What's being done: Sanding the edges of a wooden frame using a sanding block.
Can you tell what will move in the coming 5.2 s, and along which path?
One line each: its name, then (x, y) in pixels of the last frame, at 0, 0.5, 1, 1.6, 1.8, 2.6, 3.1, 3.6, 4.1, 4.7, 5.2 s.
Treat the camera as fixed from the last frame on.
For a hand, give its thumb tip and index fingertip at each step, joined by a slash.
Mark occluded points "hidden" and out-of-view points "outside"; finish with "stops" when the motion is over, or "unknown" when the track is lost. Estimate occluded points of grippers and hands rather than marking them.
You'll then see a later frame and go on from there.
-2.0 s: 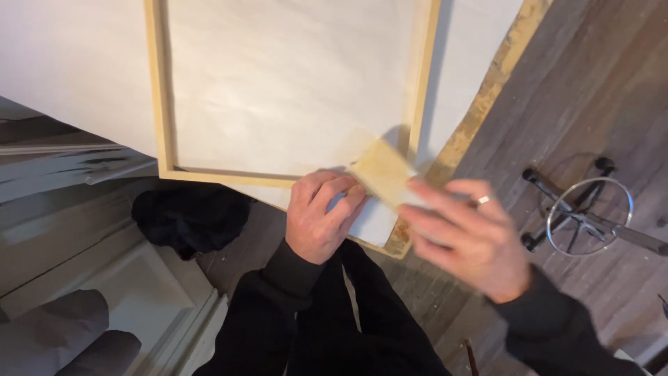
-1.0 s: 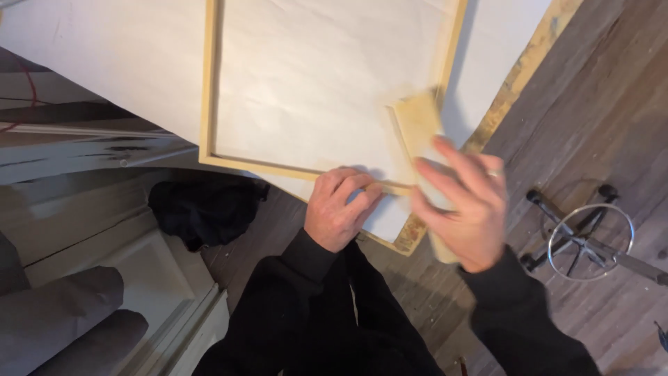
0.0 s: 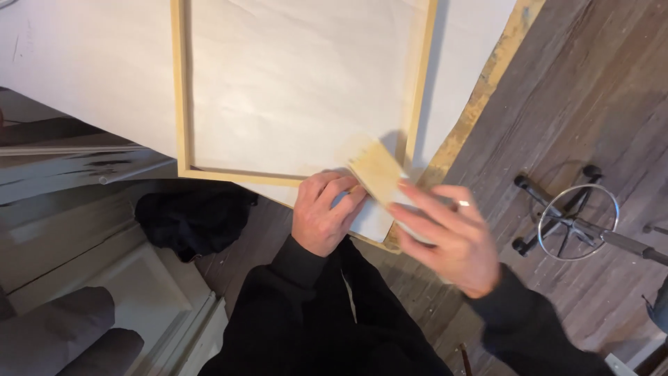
yellow sanding block: (412, 211) (410, 186) (433, 176) (430, 186) (447, 207) (446, 207) (435, 197) (428, 189) (422, 190) (425, 178) (417, 182)
light wooden frame: (304, 33) (307, 40) (311, 35) (296, 52) (298, 46) (301, 53) (297, 60) (300, 65) stops
right hand: (404, 224)/(395, 204) (401, 200)/(393, 177) (416, 194)/(408, 174) (420, 208)/(411, 190) (429, 222)/(415, 205) (429, 222)/(415, 205) (426, 210)/(408, 191) (423, 203)/(407, 187) (417, 201)/(404, 185) (418, 195)/(403, 179) (415, 199)/(398, 182)

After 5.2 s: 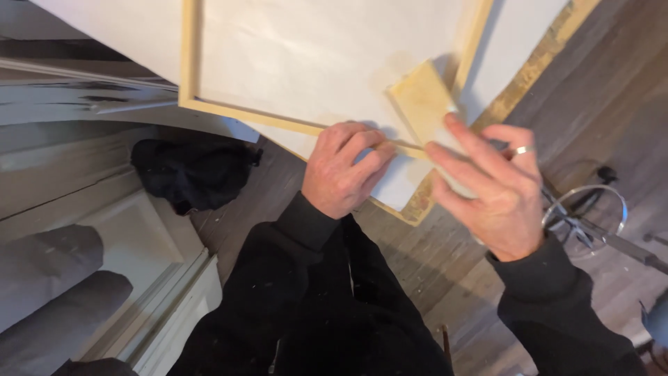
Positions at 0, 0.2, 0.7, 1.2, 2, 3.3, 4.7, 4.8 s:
yellow sanding block: (453, 154) (473, 151) (480, 155) (462, 162) (458, 147) (458, 147) (443, 171) (477, 157)
light wooden frame: (337, 3) outside outside outside outside (332, 19) outside outside
left hand: (390, 156)/(392, 146) (391, 158)/(392, 148) (392, 157)/(392, 148) (385, 157)/(385, 149) (385, 154)/(386, 148) (388, 156)/(387, 149) (380, 155)/(371, 159) (380, 154)/(368, 161)
right hand: (447, 172)/(433, 150) (456, 171)/(445, 150) (457, 175)/(448, 154) (441, 177)/(433, 159) (437, 164)/(437, 140) (443, 169)/(439, 149) (432, 186)/(427, 167) (451, 178)/(447, 158)

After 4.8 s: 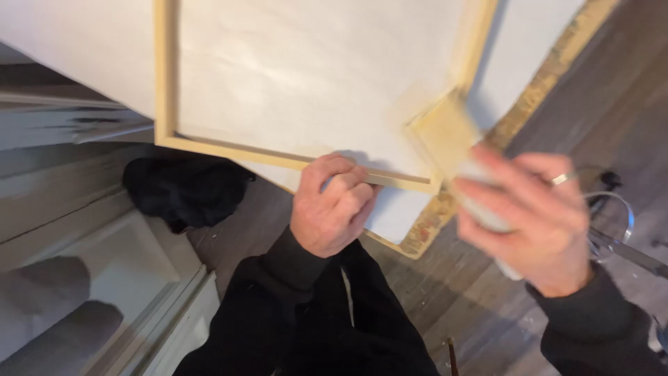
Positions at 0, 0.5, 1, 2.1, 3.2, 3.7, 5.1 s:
yellow sanding block: (482, 186) (444, 200) (459, 166) (451, 200) (566, 269) (488, 299) (502, 298)
light wooden frame: (325, 8) outside outside outside outside stops
left hand: (379, 183)/(367, 192) (379, 183)/(367, 187) (378, 180)/(367, 186) (382, 181)/(372, 188) (380, 207)/(380, 201) (395, 255)/(399, 244) (395, 215)/(417, 184)
right hand: (455, 206)/(451, 188) (433, 214)/(426, 201) (441, 193)/(440, 172) (442, 214)/(432, 199) (543, 297)/(568, 269) (484, 318)/(492, 296) (496, 313)/(522, 283)

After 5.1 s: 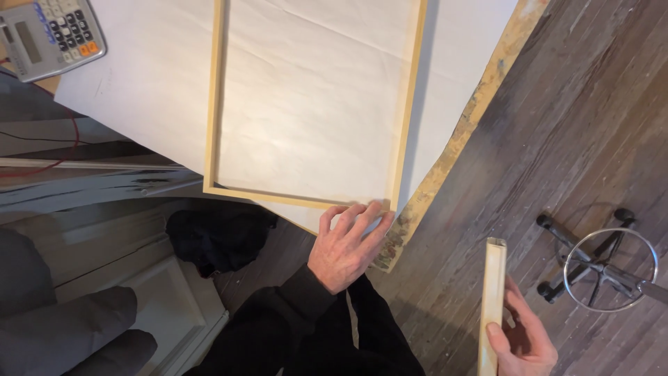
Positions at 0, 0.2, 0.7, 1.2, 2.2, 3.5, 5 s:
yellow sanding block: (492, 315) (498, 315) (502, 309) (493, 310) (420, 219) (453, 43) (422, 107)
left hand: (379, 238)/(390, 211) (371, 232)/(384, 211) (380, 225)/(390, 204) (379, 221)/(393, 198) (379, 232)/(362, 225) (369, 241)/(351, 229) (362, 257)/(347, 243)
right hand: (488, 330)/(507, 300) (513, 329)/(515, 287) (517, 322)/(513, 278) (511, 318)/(498, 270) (400, 201)/(415, 173) (428, 77)/(430, 29) (403, 106)/(421, 61)

